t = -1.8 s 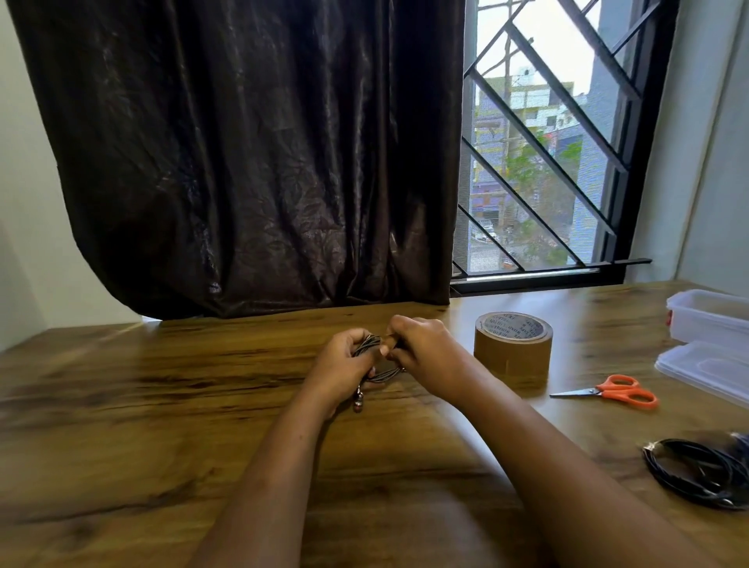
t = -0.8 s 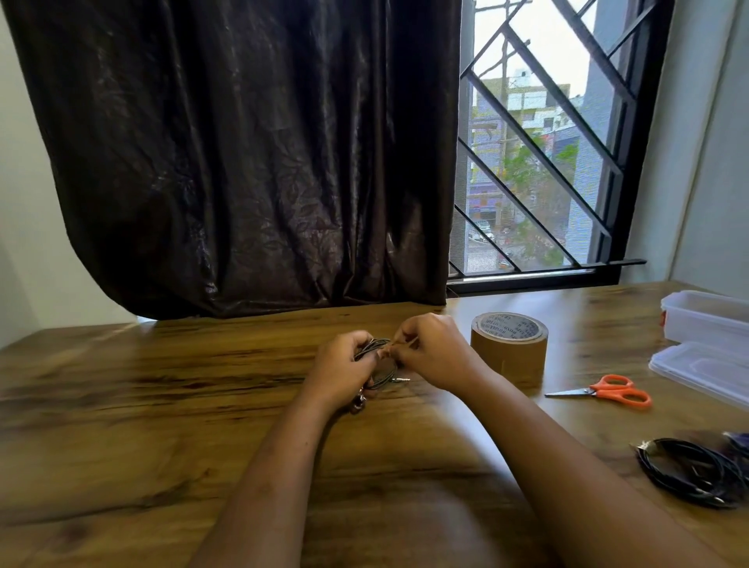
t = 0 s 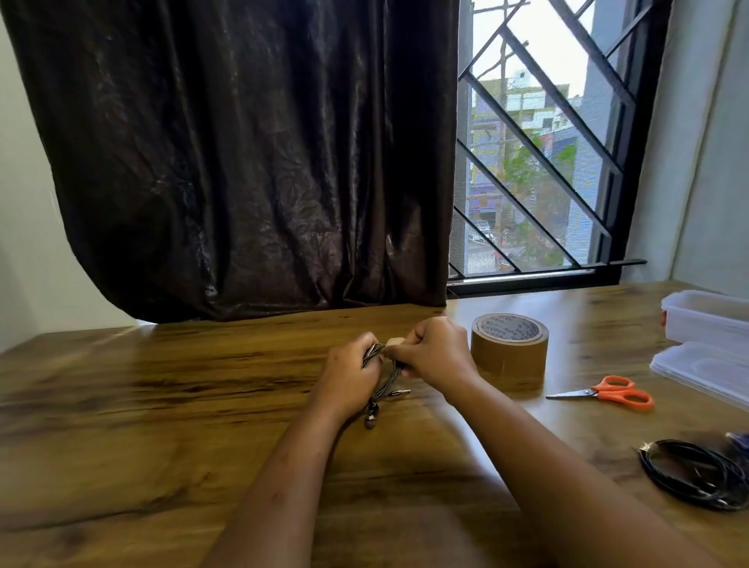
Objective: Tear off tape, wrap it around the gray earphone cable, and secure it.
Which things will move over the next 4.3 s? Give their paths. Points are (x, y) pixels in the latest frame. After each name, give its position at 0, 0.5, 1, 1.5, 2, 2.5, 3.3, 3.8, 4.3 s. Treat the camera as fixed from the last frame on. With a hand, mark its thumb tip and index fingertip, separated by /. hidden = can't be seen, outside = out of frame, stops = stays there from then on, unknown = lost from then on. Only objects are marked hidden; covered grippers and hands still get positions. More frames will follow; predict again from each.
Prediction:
gray coiled earphones: (382, 374) (383, 372) (385, 369) (384, 366) (388, 371) (380, 367) (364, 362) (388, 348) (388, 367)
small piece of brown tape: (393, 344) (391, 350) (397, 348) (396, 349) (394, 355) (390, 363) hidden hidden hidden
left hand: (383, 351)/(385, 362) (386, 350)/(389, 356) (392, 349)/(395, 340) (388, 351)/(393, 342) (383, 351)/(390, 347) (373, 345)/(380, 339) (347, 344)/(358, 334) (378, 339)/(372, 332) (368, 352)/(373, 353)
right hand: (385, 348)/(404, 357) (388, 334)/(393, 349) (394, 342)/(393, 355) (391, 346)/(383, 359) (393, 353)/(384, 354) (382, 352)/(382, 341) (364, 356)/(360, 354) (402, 338)/(393, 337) (402, 355)/(409, 342)

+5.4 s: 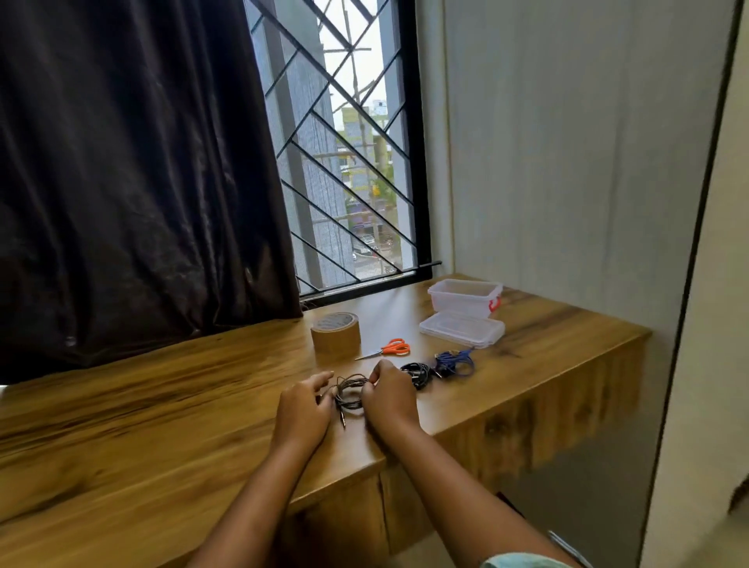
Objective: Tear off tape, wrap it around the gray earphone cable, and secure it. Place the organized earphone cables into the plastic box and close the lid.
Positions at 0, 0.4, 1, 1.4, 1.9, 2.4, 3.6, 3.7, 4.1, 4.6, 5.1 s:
gray coiled earphones: (349, 392) (357, 384) (357, 384) (357, 384) (357, 384) (357, 384) (342, 326) (297, 332) (265, 388) (280, 403) (280, 403)
black coiled earphones: (415, 375) (415, 375) (415, 375) (415, 375) (415, 375) (415, 375) (415, 375) (415, 375) (415, 375) (415, 375) (397, 379)
clear plastic box with red latches: (465, 297) (465, 297) (465, 297) (459, 301) (316, 335) (269, 398) (294, 388) (294, 389) (293, 393) (291, 391) (296, 387)
left hand: (333, 387)/(333, 369) (315, 381)/(325, 367) (418, 307)/(432, 304) (405, 318)/(421, 314) (253, 333)/(259, 323) (209, 400)/(197, 395) (252, 391)/(228, 375) (254, 393)/(229, 376) (257, 396)/(234, 375) (255, 398)/(242, 379) (257, 399)/(251, 388)
right hand: (371, 380)/(370, 379) (396, 372)/(395, 372) (488, 305)/(491, 282) (486, 295)/(486, 292) (358, 331)/(357, 328) (297, 402)/(300, 362) (347, 336)/(349, 339) (307, 342)/(309, 343) (297, 378)/(284, 384) (301, 360)/(284, 368) (401, 375)/(399, 372)

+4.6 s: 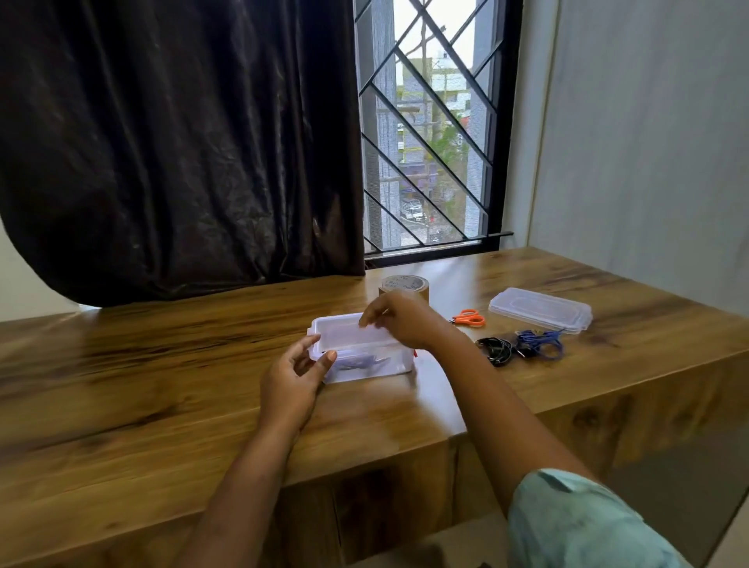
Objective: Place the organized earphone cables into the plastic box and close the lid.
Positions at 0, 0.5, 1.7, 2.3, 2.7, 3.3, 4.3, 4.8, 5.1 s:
black coiled earphones: (495, 350) (474, 352) (374, 316) (384, 345) stops
blue coiled earphones: (540, 343) (540, 343) (540, 343) (540, 343) (540, 343) (534, 355) (370, 315) (362, 338) (359, 343)
left hand: (333, 351)/(319, 330) (334, 353)/(328, 341) (333, 358)/(330, 357) (331, 352)/(335, 346) (466, 359)/(469, 344) (520, 336)/(513, 347) (351, 309)/(349, 308) (341, 322)/(335, 323) (335, 333)/(327, 321)
right hand: (378, 320)/(361, 325) (481, 349)/(477, 345) (372, 292)/(365, 295) (405, 312)/(396, 320) (569, 335)/(566, 328) (558, 350)/(549, 337) (383, 309)/(388, 304) (376, 327)/(376, 318) (371, 334)/(373, 324)

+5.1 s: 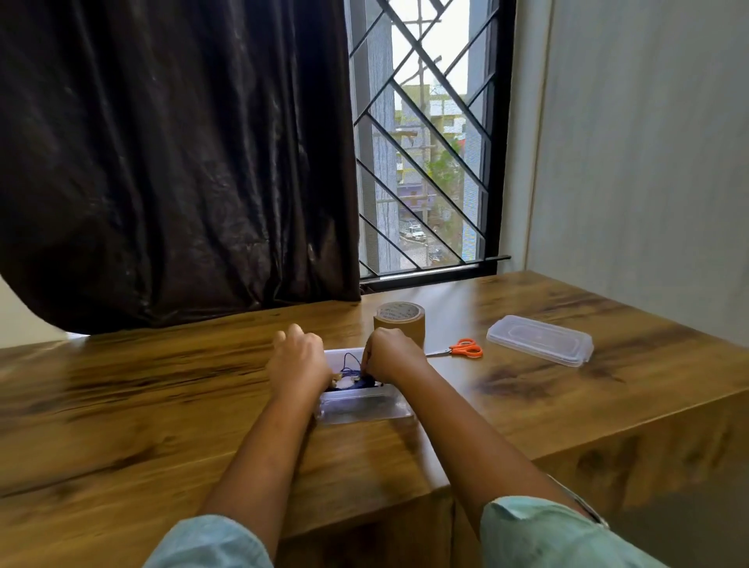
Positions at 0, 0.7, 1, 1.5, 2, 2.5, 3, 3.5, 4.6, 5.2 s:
clear plastic box with red latches: (362, 392) (362, 392) (362, 392) (362, 392) (362, 392) (362, 392) (362, 392) (362, 392) (353, 389) (307, 321)
clear plastic lid: (540, 340) (540, 340) (533, 356) (515, 358) (378, 352) (354, 362) (350, 362) (350, 366) (352, 364) (306, 319)
left hand: (326, 365)/(318, 353) (493, 353)/(499, 348) (500, 360)/(487, 346) (485, 340)/(474, 321) (336, 346)/(342, 336) (302, 360)/(301, 352) (312, 370)/(306, 372) (297, 371)/(301, 359) (293, 369)/(290, 367) (271, 316)/(265, 315)
right hand: (363, 367)/(365, 356) (545, 359)/(547, 339) (560, 359)/(572, 367) (581, 371)/(577, 357) (433, 351)/(431, 337) (395, 357)/(403, 356) (390, 364)/(405, 371) (385, 357)/(398, 350) (390, 351)/(405, 348) (340, 302)/(339, 304)

